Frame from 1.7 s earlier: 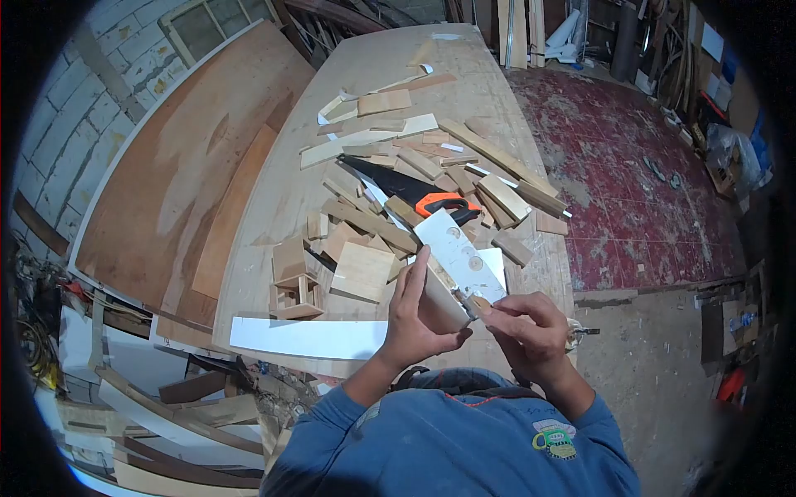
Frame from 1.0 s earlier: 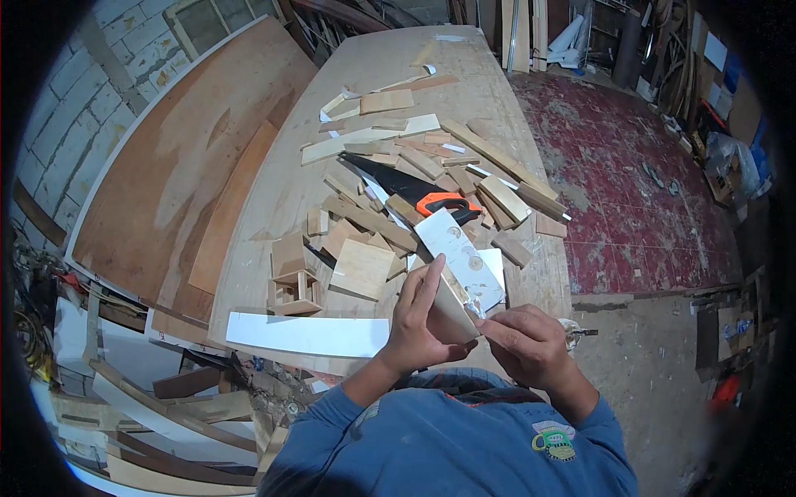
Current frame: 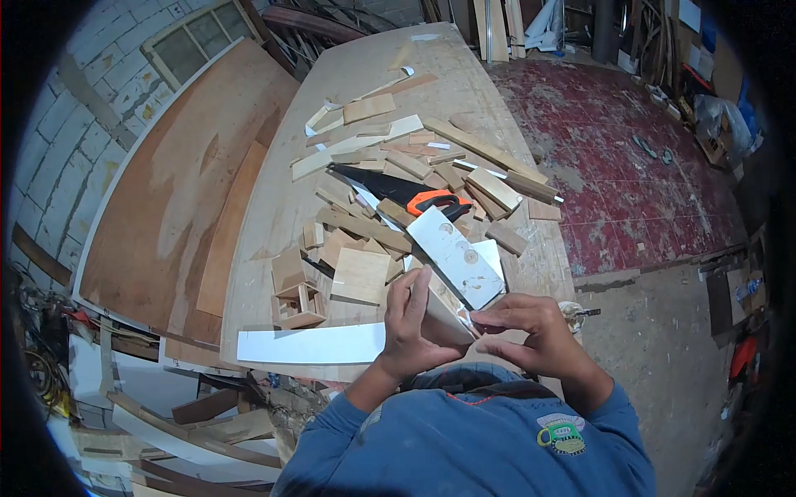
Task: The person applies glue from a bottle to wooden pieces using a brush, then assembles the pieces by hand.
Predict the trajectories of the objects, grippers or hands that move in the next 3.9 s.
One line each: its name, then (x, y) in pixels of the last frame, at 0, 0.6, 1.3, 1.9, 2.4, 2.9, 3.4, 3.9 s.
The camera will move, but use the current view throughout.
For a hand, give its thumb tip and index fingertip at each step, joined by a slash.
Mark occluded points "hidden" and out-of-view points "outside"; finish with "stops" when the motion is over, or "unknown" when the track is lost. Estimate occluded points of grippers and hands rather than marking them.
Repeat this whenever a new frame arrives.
square plywood panel with white face: (445, 316) (447, 304) (444, 340) (448, 342) (452, 329) (452, 310) (450, 303) (446, 306)
left hand: (464, 339)/(431, 270) (469, 343)/(434, 254) (423, 336)/(477, 302) (422, 324)/(486, 308) (466, 340)/(470, 271) (464, 342)/(453, 256) (464, 335)/(436, 250) (480, 344)/(421, 256)
right hand: (485, 338)/(476, 314) (475, 331)/(467, 307) (473, 326)/(464, 303) (467, 324)/(459, 300) (478, 322)/(475, 292) (479, 320)/(481, 299) (481, 337)/(474, 315) (473, 348)/(459, 340)

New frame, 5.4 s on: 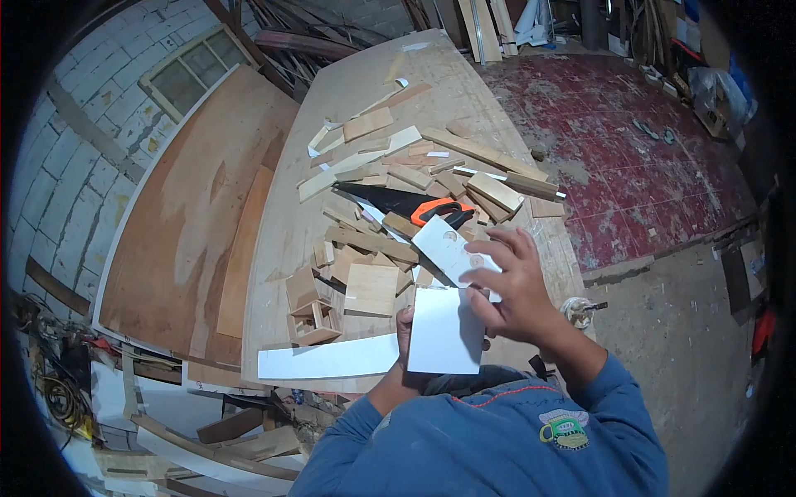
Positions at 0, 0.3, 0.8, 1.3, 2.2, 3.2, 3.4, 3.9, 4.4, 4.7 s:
stained white rectangular board: (450, 252) (450, 252) (450, 252) (450, 252) (450, 252) (450, 252) (450, 252) (450, 252) (447, 253) (431, 245)
left hand: (406, 305)/(471, 284) (422, 287)/(468, 285) (417, 312)/(427, 304) (428, 325)/(429, 314) (421, 347)/(444, 327) (442, 359)/(432, 317) (444, 358)/(433, 316) (451, 358)/(436, 313) (446, 360)/(433, 318) (447, 364)/(432, 323)
right hand: (479, 293)/(468, 274) (464, 308)/(451, 269) (492, 318)/(486, 306) (497, 337)/(497, 332) (484, 326)/(471, 321) (479, 343)/(475, 321) (478, 344)/(477, 336) (482, 322)/(476, 320) (474, 308)/(476, 258) (465, 286)/(470, 247)

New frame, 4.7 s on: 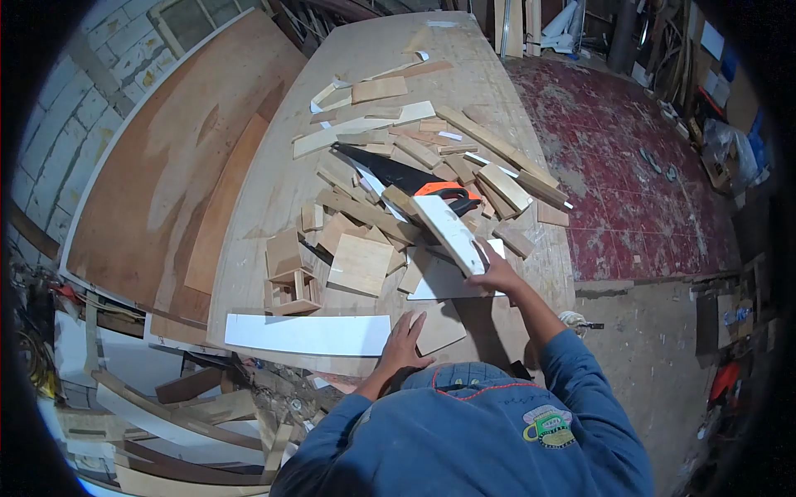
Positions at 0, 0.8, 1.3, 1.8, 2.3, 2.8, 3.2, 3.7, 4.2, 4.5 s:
square plywood panel with white face: (439, 328) (435, 323) (436, 321) (441, 322) (444, 322) (453, 323) (460, 326) (458, 327) (464, 318) (450, 307)
stained white rectangular board: (450, 235) (424, 171) (413, 170) stops
glue bottle with brush: (570, 326) (570, 326) (570, 326) (570, 326) (560, 322) (545, 250) stops
short brown wood strip: (517, 280) (517, 280) (517, 280) (517, 280) (517, 280) (517, 280) (520, 286) (515, 312) (492, 300) (487, 304)
left hand: (432, 357)/(423, 312) (426, 349)/(423, 308) (430, 348)/(425, 306) (428, 350)/(428, 303) (434, 350)/(426, 303) (443, 352)/(439, 308) (452, 355)/(445, 310) (442, 357)/(437, 311) (452, 337)/(440, 308) (428, 304)/(436, 326)
right hand: (466, 280)/(476, 240) (418, 205)/(443, 182) (440, 203)/(440, 212) (587, 329)/(611, 336) (541, 337)/(563, 319) (546, 271)/(563, 257) (524, 303)/(536, 287) (516, 325)/(528, 320) (498, 316)/(505, 306) (493, 320)/(498, 305)

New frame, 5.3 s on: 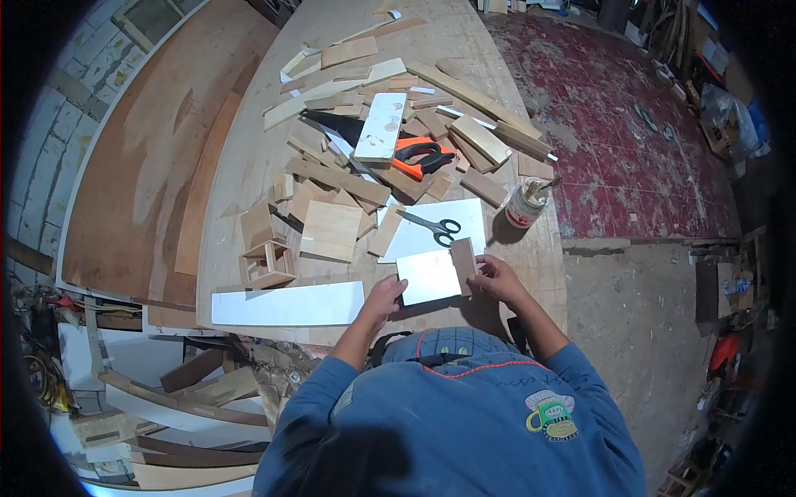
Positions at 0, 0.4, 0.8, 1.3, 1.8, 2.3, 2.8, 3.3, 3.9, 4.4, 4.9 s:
square plywood panel with white face: (429, 277) (431, 274) (434, 275) (438, 282) (436, 283) (429, 281) (431, 280) (432, 279) (427, 282) (418, 272) (410, 285)
short brown wood strip: (464, 265) (471, 261) (482, 265) (475, 271) (473, 275) (483, 269) (481, 267) (480, 279) (490, 283) (498, 287) (479, 281)
left hand: (406, 280)/(412, 280) (408, 277)/(415, 273) (408, 279)/(418, 275) (415, 286)/(423, 284) (413, 286)/(421, 283) (405, 286)/(413, 282) (406, 284)/(415, 281) (407, 283)/(415, 278) (419, 281)/(418, 268) (437, 287)/(393, 235) (424, 310)/(398, 247)
right hand: (472, 280)/(471, 263) (475, 280)/(472, 267) (478, 279)/(482, 256) (475, 289)/(477, 262) (473, 289)/(475, 263) (485, 276)/(478, 268) (489, 259)/(478, 259) (490, 293)/(489, 265) (447, 286)/(441, 268) (437, 290)/(443, 280) (491, 297)/(491, 273)

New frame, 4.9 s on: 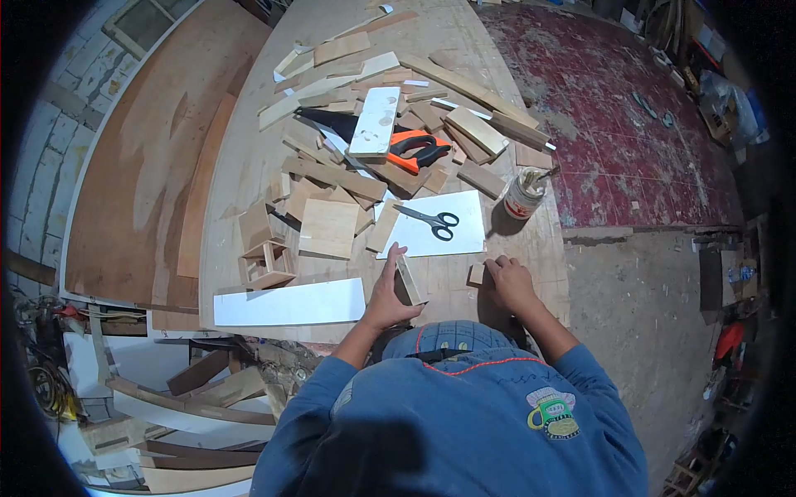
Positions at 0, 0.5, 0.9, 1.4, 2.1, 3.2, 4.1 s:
square plywood panel with white face: (408, 281) (414, 281) (412, 269) (415, 268) (431, 245) (423, 266) (434, 253)
left hand: (423, 306)/(394, 243) (426, 294)/(398, 250) (417, 258)/(404, 247) (416, 253)/(402, 245) (409, 262)/(391, 235) (399, 272)/(404, 259) (385, 258)/(410, 254)
right hand: (491, 290)/(491, 266) (444, 296)/(440, 258) (441, 267)/(439, 269) (432, 282)/(429, 262) (443, 266)/(442, 252) (484, 273)/(485, 271) (459, 247)/(449, 246)

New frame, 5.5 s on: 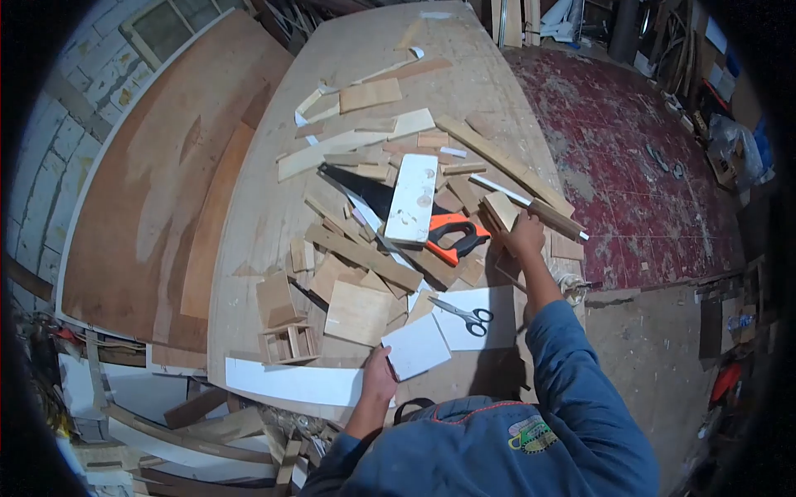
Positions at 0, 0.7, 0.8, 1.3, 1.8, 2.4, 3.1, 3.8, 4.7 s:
square plywood panel with white face: (415, 347) (451, 367) (451, 367) (449, 363) (458, 365) (459, 362) (453, 362) (458, 362) (460, 361)
pale plywood block: (501, 211) (481, 351) (482, 352) (479, 359) (494, 381) (494, 388) stops
left hand: (388, 348)/(397, 340) (423, 368)/(433, 359) (425, 369)/(431, 358) (419, 366)/(427, 356) (432, 370)/(437, 361) (433, 364)/(438, 356) (429, 360)/(434, 352) (433, 364)/(438, 356) (436, 360)/(439, 354)
right hand: (506, 233)/(526, 216) (484, 370)/(482, 351) (484, 371)/(483, 351) (485, 382)/(484, 358) (486, 383)/(486, 361) (488, 373)/(488, 354) (483, 376)/(483, 350) (487, 372)/(488, 348) (490, 372)/(487, 345)

